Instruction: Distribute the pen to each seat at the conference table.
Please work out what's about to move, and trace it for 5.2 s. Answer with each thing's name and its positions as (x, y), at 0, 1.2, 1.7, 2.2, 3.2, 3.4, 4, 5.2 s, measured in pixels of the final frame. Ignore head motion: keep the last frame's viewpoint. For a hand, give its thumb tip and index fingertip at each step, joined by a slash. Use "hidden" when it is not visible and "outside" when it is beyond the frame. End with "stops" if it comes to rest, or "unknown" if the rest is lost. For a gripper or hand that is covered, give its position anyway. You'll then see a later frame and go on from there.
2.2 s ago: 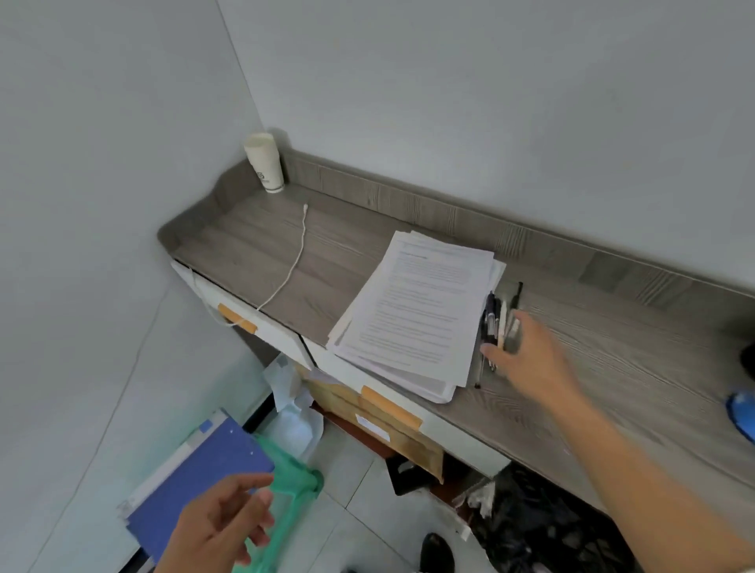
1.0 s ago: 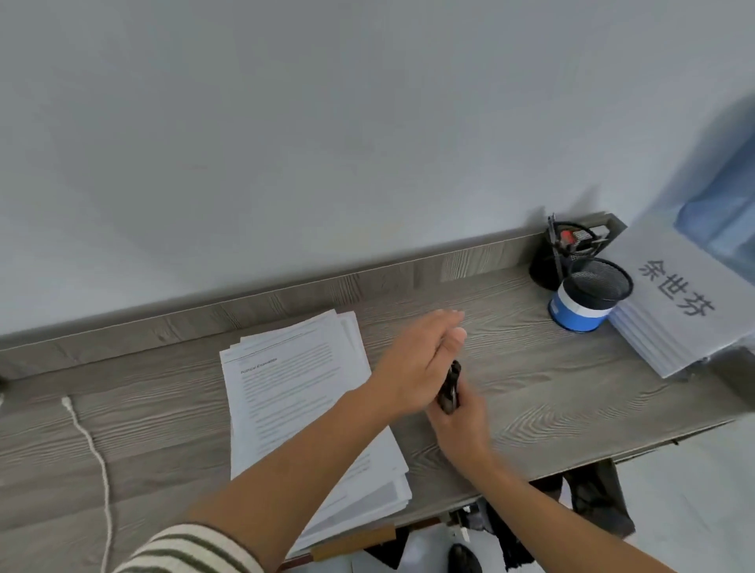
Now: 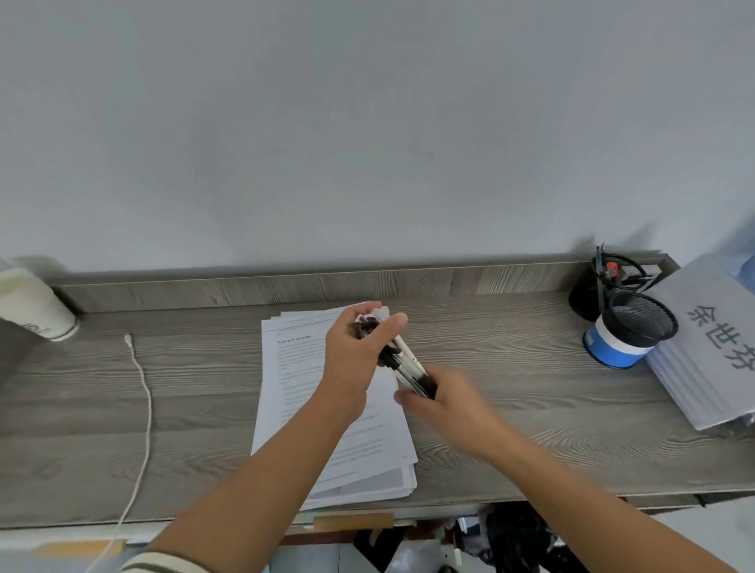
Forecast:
bunch of pens: (399, 358) outside hidden hidden hidden hidden hidden hidden
left hand: (408, 321)/(395, 316) outside unknown
right hand: (396, 393)/(425, 400) outside unknown

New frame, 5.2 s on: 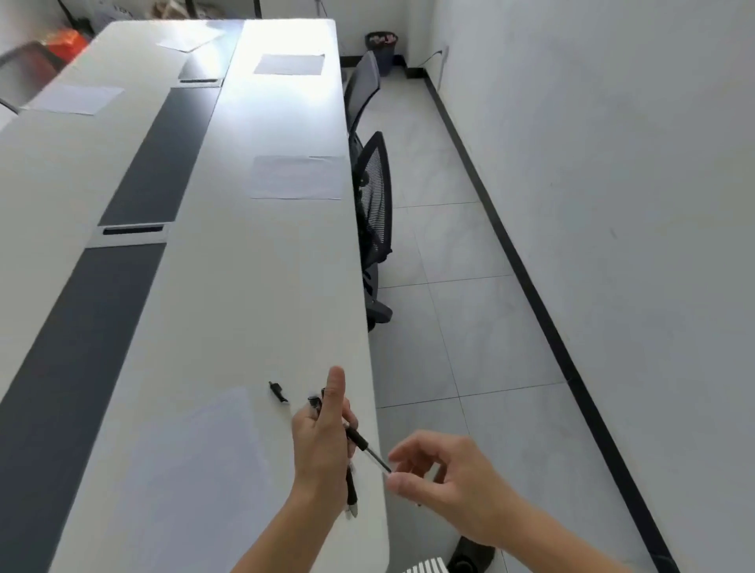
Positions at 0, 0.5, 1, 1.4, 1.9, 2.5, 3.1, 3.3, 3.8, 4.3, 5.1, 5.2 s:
bunch of pens: (339, 449) (487, 402) (472, 284) (462, 160) (432, 114) (346, 107) (342, 116) (342, 112) (321, 85) (375, 32) (397, 11) (387, 8)
clear pen with black grip: (368, 450) (592, 361) (603, 256) (555, 157) (483, 99) (357, 112) (305, 150) stops
left hand: (337, 367)/(347, 416) (487, 350)/(487, 373) (470, 255)/(477, 269) (460, 136)/(464, 145) (416, 98)/(425, 104) (325, 95)/(336, 98) (315, 116)/(327, 115) (313, 113)/(328, 113) (289, 75)/(310, 83) (358, 17)/(371, 32) (396, 2)/(395, 8) (386, 1)/(386, 5)
right hand: (384, 480)/(388, 464) (620, 378)/(610, 393) (620, 265)/(611, 276) (569, 162)/(561, 171) (495, 96)/(495, 104) (372, 107)/(371, 110) (318, 143)/(321, 146) (317, 144)/(318, 145) (344, 87)/(345, 89) (394, 52)/(394, 56) (424, 14)/(427, 16) (425, 5)/(429, 9)

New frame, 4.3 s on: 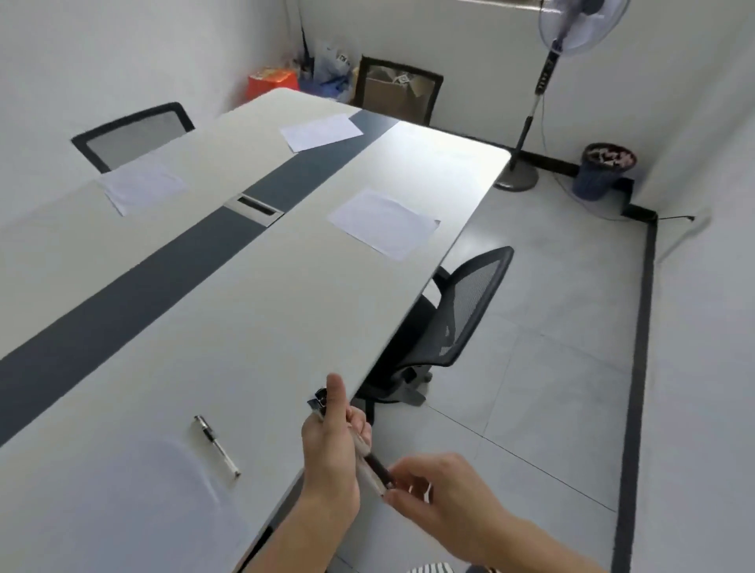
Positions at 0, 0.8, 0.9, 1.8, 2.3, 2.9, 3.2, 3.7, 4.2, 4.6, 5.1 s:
bunch of pens: (350, 439) (548, 277) (536, 251) (524, 183) (480, 217) (475, 168) (520, 124) (560, 101) (509, 78) (486, 54) (457, 42)
pen with thick black cap: hidden (598, 287) (620, 264) (530, 170) (429, 190) (422, 202) stops
slim white pen: hidden hidden hidden hidden hidden (496, 126) (552, 80) (592, 63) (569, 32) (530, 18) outside
left hand: (335, 375)/(348, 426) (563, 249)/(551, 263) (549, 230)/(541, 242) (505, 162)/(514, 177) (454, 205)/(471, 213) (461, 142)/(461, 168) (517, 108)/(513, 125) (552, 85)/(557, 96) (504, 67)/(509, 76) (480, 44)/(484, 53) (446, 35)/(449, 43)
right hand: (386, 496)/(389, 496) (621, 297)/(627, 307) (639, 271)/(644, 283) (545, 171)/(554, 177) (444, 184)/(448, 192) (460, 174)/(463, 180) (532, 134)/(535, 142) (586, 98)/(587, 107) (572, 62)/(573, 65) (533, 44)/(534, 49) (471, 23)/(475, 29)

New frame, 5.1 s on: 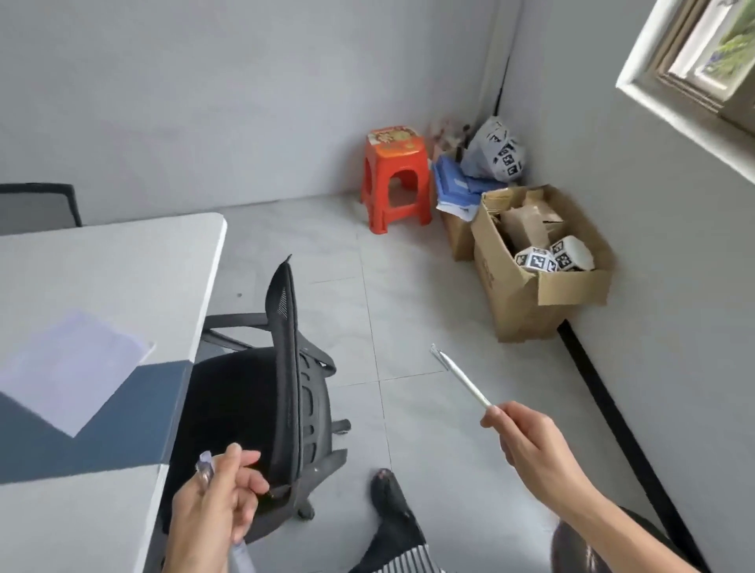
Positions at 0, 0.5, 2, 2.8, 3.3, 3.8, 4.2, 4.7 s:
bunch of pens: (224, 510) (223, 305) (136, 290) (139, 149) (99, 138) hidden hidden hidden
slim white pen: (465, 380) (376, 234) (146, 313) (151, 321) stops
white pen with black grip: hidden hidden hidden (159, 157) (114, 133) (68, 101) outside outside
translucent white pen: hidden hidden hidden hidden hidden (58, 127) (13, 125) outside
left hand: (236, 444)/(260, 457) (218, 261)/(239, 271) (92, 270)/(141, 302) (110, 150)/(138, 146) (84, 130)/(103, 134) (37, 124)/(51, 126) outside/(1, 130) outside
right hand: (489, 406)/(484, 435) (394, 241)/(394, 259) (163, 305)/(175, 300) (169, 143)/(163, 149) (121, 119)/(130, 124) (87, 97)/(90, 99) (16, 109)/(26, 109) outside

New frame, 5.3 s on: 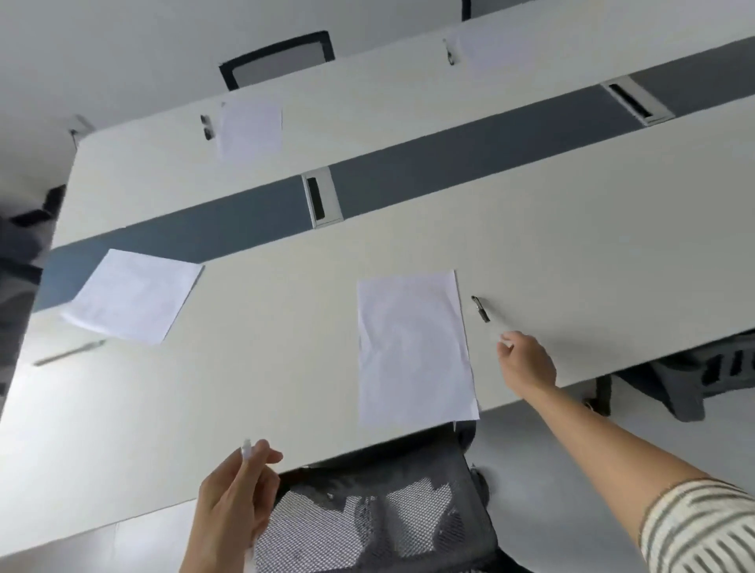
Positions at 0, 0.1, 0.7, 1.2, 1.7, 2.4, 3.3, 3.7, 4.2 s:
translucent white pen: (248, 502) (251, 513) (293, 492) (704, 567) outside outside outside outside outside
left hand: (262, 439)/(282, 462) (262, 451)/(284, 471) (292, 391)/(318, 429) (672, 426)/(714, 510) outside outside outside outside outside
right hand: (503, 342)/(499, 344) (499, 347)/(502, 346) (516, 414)/(518, 409) outside outside outside outside outside outside

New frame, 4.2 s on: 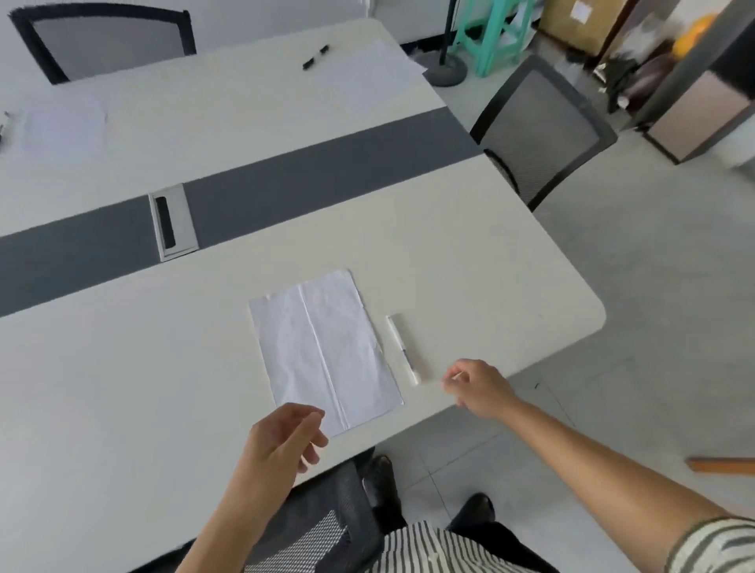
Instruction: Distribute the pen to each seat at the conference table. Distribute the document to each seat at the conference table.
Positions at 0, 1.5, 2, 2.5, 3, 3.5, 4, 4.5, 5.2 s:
left hand: (314, 419)/(326, 422) outside outside outside outside outside outside outside outside
right hand: (444, 383)/(447, 384) outside outside outside outside outside outside outside outside

